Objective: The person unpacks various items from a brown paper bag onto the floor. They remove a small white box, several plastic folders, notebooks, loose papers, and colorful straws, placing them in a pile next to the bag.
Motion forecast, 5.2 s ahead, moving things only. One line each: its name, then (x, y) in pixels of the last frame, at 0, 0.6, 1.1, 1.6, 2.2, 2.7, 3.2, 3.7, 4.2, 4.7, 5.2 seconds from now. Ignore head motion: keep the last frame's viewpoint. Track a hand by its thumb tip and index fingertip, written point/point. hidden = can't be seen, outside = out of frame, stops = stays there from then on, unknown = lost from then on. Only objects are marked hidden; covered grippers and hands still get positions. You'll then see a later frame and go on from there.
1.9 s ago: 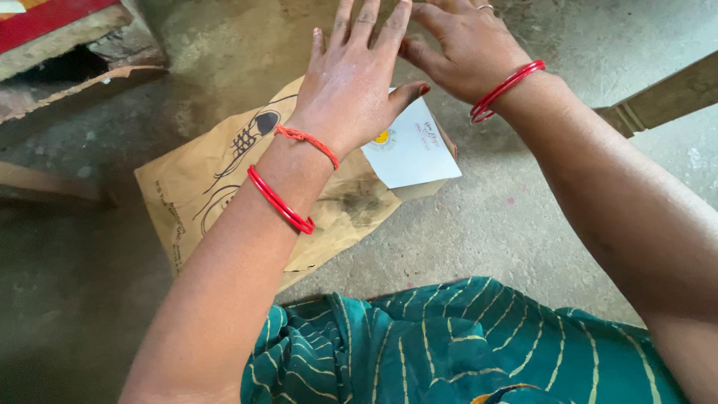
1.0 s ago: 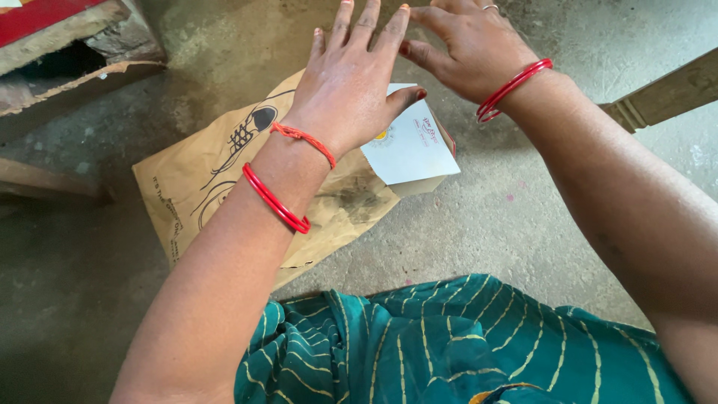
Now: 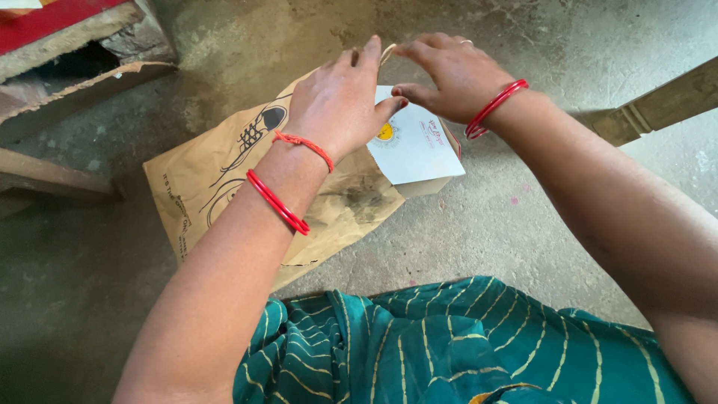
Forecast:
brown paper bag with shoe print: (236, 182) (236, 182) (236, 182) (270, 195) (261, 194) (243, 196) (240, 197) (244, 193) (250, 198) (255, 201) (254, 202)
white card with yellow emblem: (413, 139) (413, 139) (413, 139) (413, 139) (367, 156) (347, 150) (340, 147) (347, 140) (344, 133) (353, 125) (451, 121)
left hand: (400, 106)/(373, 36) (393, 159)/(386, 122) (380, 203)/(374, 159) (366, 184)/(366, 170) (343, 210)/(346, 179) (318, 209)/(314, 166) (319, 207)/(321, 159) (323, 203)/(325, 157) (320, 196)/(316, 136) (328, 190)/(315, 139) (326, 189)/(315, 141)
right hand: (397, 94)/(397, 49) (402, 113)/(381, 77) (397, 168)/(384, 124) (404, 220)/(380, 165) (385, 193)/(358, 158) (368, 190)/(336, 155) (370, 195)/(340, 153) (374, 185)/(345, 148) (374, 167)/(353, 150) (391, 150)/(374, 139) (465, 118)/(467, 99)

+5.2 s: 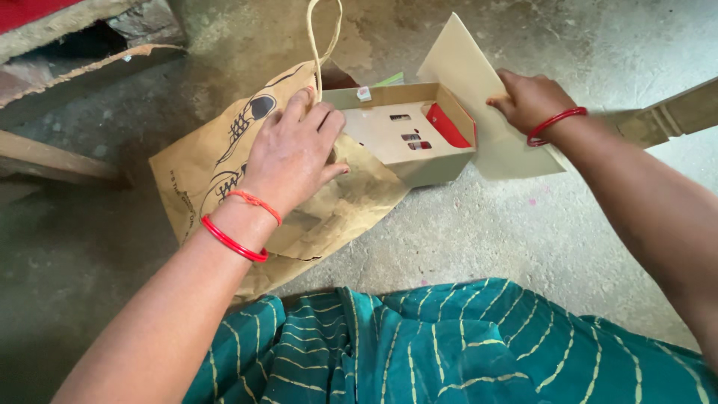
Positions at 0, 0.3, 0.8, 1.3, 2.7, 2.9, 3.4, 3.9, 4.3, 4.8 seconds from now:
brown paper bag with shoe print: (271, 182) (275, 184) (269, 186) (271, 190) (270, 187) (269, 185) (263, 173) (256, 169) (258, 169) (265, 173)
white card with yellow emblem: (482, 101) (486, 134) (518, 132) stops
open cardboard tray with cutouts: (395, 135) (395, 135) (395, 135) (383, 120) (534, 83) (526, 98) (499, 118) (519, 110) (511, 91) (511, 91)
red toy box with warning label: hidden hidden hidden hidden (363, 122) (363, 122) (363, 122) (363, 122) (363, 122) (378, 109)
left hand: (343, 171)/(335, 120) (343, 175)/(336, 128) (340, 180)/(332, 132) (326, 169)/(315, 124) (328, 175)/(312, 131) (329, 175)/(313, 130) (327, 185)/(314, 135) (328, 180)/(321, 136) (329, 184)/(322, 139) (328, 186)/(319, 144)
right hand: (490, 101)/(493, 81) (502, 96)/(498, 61) (413, 188)/(389, 133) (378, 183)/(345, 137) (499, 112)/(485, 74) (503, 110)/(489, 72) (461, 166)/(452, 155) (480, 194)/(461, 178) (440, 120)/(435, 120) (436, 106)/(431, 98)

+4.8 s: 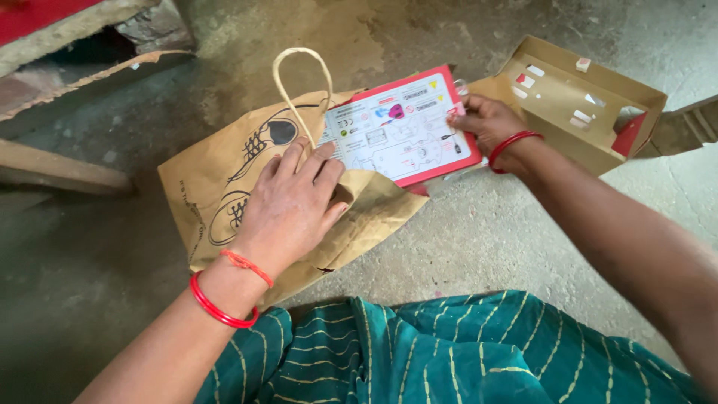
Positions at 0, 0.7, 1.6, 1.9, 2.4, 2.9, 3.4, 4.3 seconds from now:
red toy box with warning label: (395, 129) (570, 107) (647, 162) (647, 159) (619, 156) stops
bunch of pink and clear plastic folders: (418, 190) (418, 190) (418, 190) (418, 190) (418, 190) (418, 190) (369, 133) (372, 141)
left hand: (343, 207)/(334, 166) (340, 211)/(335, 167) (346, 208)/(342, 163) (347, 209)/(342, 164) (353, 213)/(348, 168) (355, 215)/(352, 175) (352, 219)/(351, 177) (351, 223)/(351, 181)
right hand: (451, 118)/(445, 110) (635, 60)/(636, 44) (593, 119)/(595, 72) (575, 142)/(572, 83) (461, 158)/(482, 127) (423, 181)/(452, 145) (410, 172)/(418, 174) (427, 170)/(434, 182)

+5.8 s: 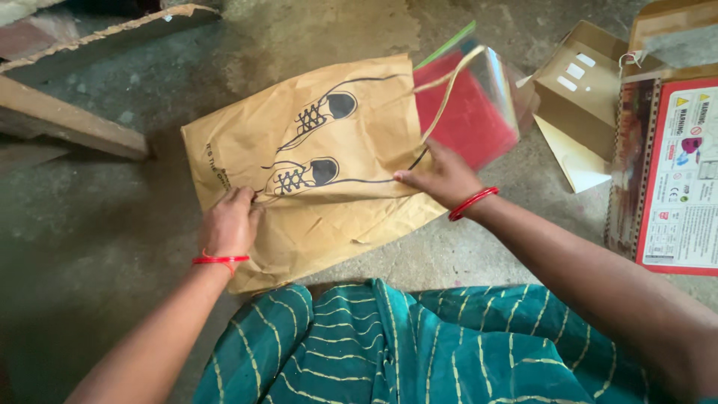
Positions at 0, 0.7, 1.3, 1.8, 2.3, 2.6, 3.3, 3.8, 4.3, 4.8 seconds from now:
brown paper bag with shoe print: (314, 174) (255, 196) (227, 191) (240, 195) (235, 190) stops
bunch of pink and clear plastic folders: (462, 110) (462, 110) (462, 110) (462, 110) (390, 128) (388, 120) (391, 122) (402, 114) (465, 99) (497, 113)
left hand: (262, 205)/(254, 195) (163, 239)/(156, 233) (344, 205)/(351, 174) (320, 134)/(300, 108) (340, 166)/(327, 136) (340, 169)/(328, 138) (342, 171)/(331, 143) (341, 176)/(331, 148) (341, 180)/(331, 159) (339, 185)/(331, 171)
right hand: (394, 175)/(401, 140) (327, 219)/(344, 208) (323, 217)/(337, 197) (345, 212)/(343, 184) (401, 189)/(429, 171) (401, 170)/(409, 171) (401, 173)/(402, 183) (406, 156)/(413, 154) (495, 116)/(499, 93) (539, 114)/(555, 102)

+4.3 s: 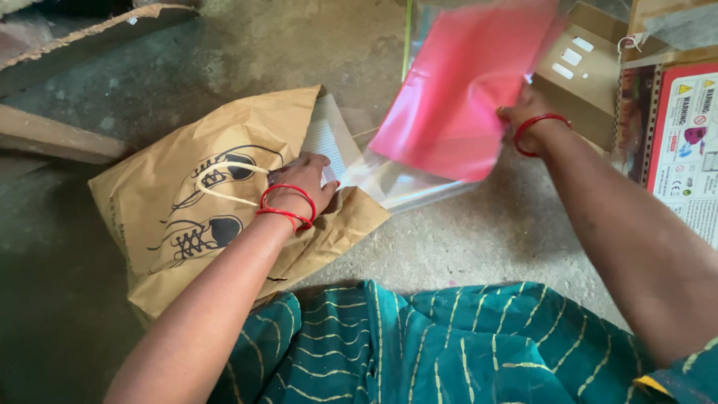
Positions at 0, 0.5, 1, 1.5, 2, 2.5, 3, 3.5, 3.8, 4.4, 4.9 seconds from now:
bunch of pink and clear plastic folders: (460, 95) (495, 108) (473, 117) (470, 175) stops
translucent white plastic folder: (334, 140) (334, 140) (334, 140) (334, 140) (337, 149) (329, 155) (334, 152) (368, 141) (431, 139) (483, 93) (450, 91)
left hand: (334, 186)/(324, 164) (333, 191)/(324, 176) (345, 214)/(329, 222) (348, 231)/(333, 233) (351, 226)/(335, 231) (349, 226)/(336, 227) (348, 223)/(335, 225) (351, 213)/(340, 209) (352, 216)/(344, 211) (356, 227)/(345, 221) (360, 234)/(344, 230)
right hand: (496, 109)/(500, 83) (543, 104)/(561, 90) (519, 110)/(534, 75) (375, 177)/(389, 162) (362, 179)/(370, 171) (352, 187)/(361, 181) (355, 187)/(367, 171) (421, 161)/(425, 141) (515, 113)/(511, 104) (531, 22)/(548, 9) (352, 182)/(361, 162)

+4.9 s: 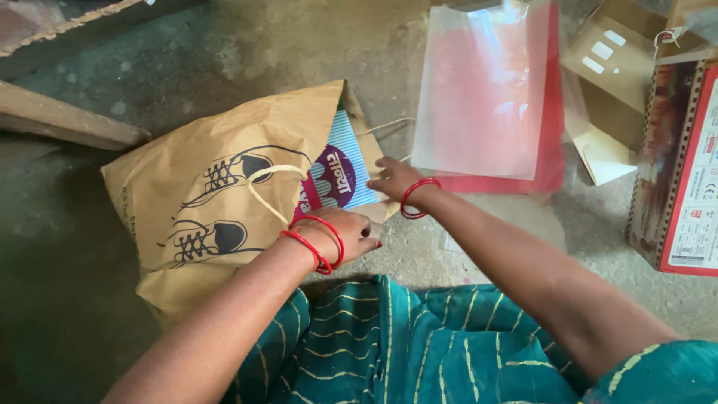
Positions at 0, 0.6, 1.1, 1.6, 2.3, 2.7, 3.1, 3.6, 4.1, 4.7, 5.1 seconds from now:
blue and pink Tanya notebook: (331, 174) (335, 173) (336, 179) (351, 156) (487, 104) (541, 35) (545, 39) (533, 41) stops
blue Metro book with clear sleeve: hidden hidden hidden hidden (324, 178) (324, 178) (324, 178) (324, 178) (324, 178) (323, 177) (353, 152)
left hand: (378, 243)/(361, 237) (380, 243)/(363, 237) (380, 243)/(363, 237) (378, 244)/(370, 238) (378, 222)/(367, 213) (377, 217)/(369, 206) (367, 238)/(357, 229) (375, 247)/(358, 239) (379, 245)/(363, 237) (382, 249)/(368, 245) (376, 243)/(359, 238)
right hand: (368, 185)/(378, 165) (364, 197)/(374, 179) (364, 202)/(380, 185) (402, 168)/(401, 168) (571, 124)/(568, 120) (586, 95)/(587, 86) (586, 86)/(619, 63) (373, 181)/(380, 154) (343, 191)/(357, 185) (316, 204)/(332, 190) (379, 174)/(398, 164)

